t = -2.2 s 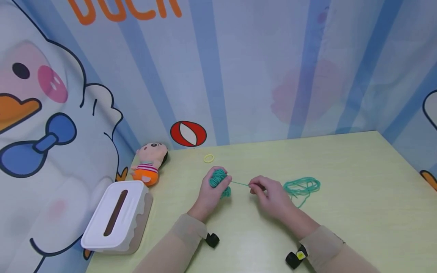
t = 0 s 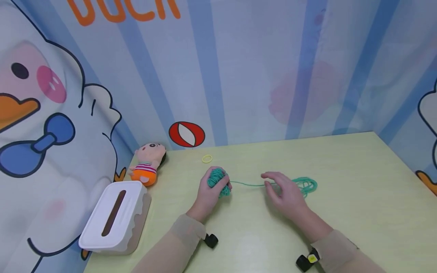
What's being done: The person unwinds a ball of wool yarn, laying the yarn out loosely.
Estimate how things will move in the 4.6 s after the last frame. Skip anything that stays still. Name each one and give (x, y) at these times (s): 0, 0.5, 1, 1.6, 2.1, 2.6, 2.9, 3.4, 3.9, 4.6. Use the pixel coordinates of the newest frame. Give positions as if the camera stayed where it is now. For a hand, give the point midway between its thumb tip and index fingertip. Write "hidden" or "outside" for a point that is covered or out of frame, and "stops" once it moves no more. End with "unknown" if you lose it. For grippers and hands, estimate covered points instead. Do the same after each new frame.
right hand: (260, 176) (234, 181) (253, 174) (279, 170) (301, 169) (307, 174) (302, 174) (244, 177) (238, 180) (276, 173)

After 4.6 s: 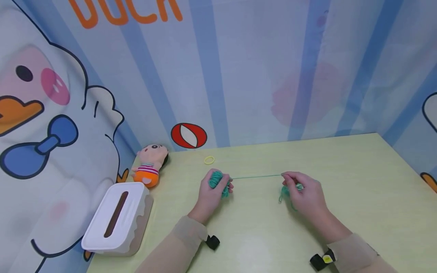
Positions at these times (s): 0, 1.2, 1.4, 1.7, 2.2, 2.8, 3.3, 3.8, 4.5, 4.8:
right hand: (278, 174) (308, 178) (302, 176) (266, 176) (238, 179) (267, 173) (288, 173) (308, 175) (295, 172) (257, 173)

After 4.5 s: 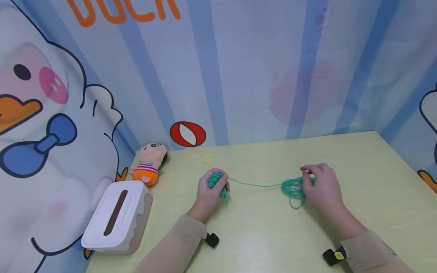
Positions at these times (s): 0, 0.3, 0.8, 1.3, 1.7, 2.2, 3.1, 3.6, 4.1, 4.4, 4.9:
right hand: (294, 170) (255, 171) (235, 178) (259, 173) (273, 173) (290, 171) (311, 173) (296, 172) (236, 181) (239, 179) (259, 171)

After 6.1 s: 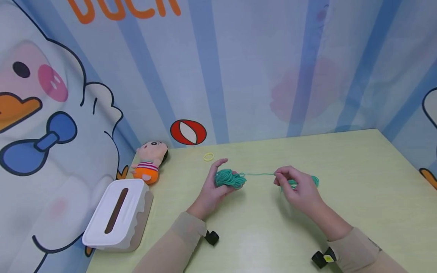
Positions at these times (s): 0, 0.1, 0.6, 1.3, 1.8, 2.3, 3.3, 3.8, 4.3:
green yarn ball: (229, 179) (229, 180) (227, 183) (226, 185) (228, 183) (225, 180) (216, 180) (221, 178) (220, 179)
left hand: (230, 170) (234, 172) (233, 182) (237, 185) (235, 170) (233, 172) (222, 167) (228, 164) (229, 172)
right hand: (271, 174) (271, 174) (277, 169) (282, 167) (282, 168) (292, 165) (298, 167) (235, 171) (251, 166)

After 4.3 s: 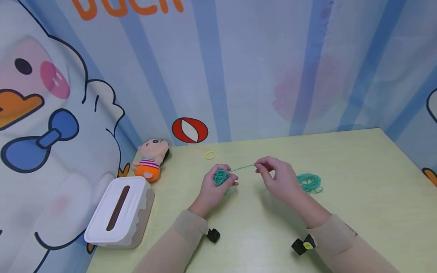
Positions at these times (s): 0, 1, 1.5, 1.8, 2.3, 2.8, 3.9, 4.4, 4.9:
left hand: (231, 171) (223, 165) (228, 166) (229, 164) (234, 170) (228, 171) (228, 169) (228, 167) (232, 168)
right hand: (252, 165) (314, 162) (308, 174) (295, 168) (238, 173) (256, 171) (316, 163) (309, 172) (265, 166)

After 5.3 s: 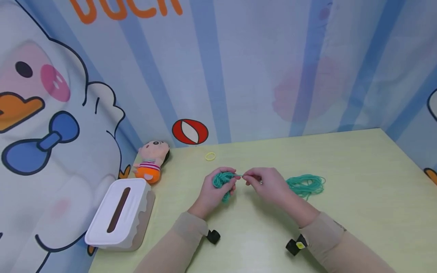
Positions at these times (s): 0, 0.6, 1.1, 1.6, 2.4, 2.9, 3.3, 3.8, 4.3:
green yarn ball: (223, 181) (218, 178) (211, 176) (210, 176) (214, 177) (212, 176) (214, 178) stops
left hand: (233, 171) (231, 171) (223, 166) (221, 163) (224, 165) (222, 165) (221, 167) (226, 169) (225, 168)
right hand: (241, 174) (269, 166) (295, 163) (313, 171) (232, 173) (258, 167) (292, 162) (317, 166) (299, 169)

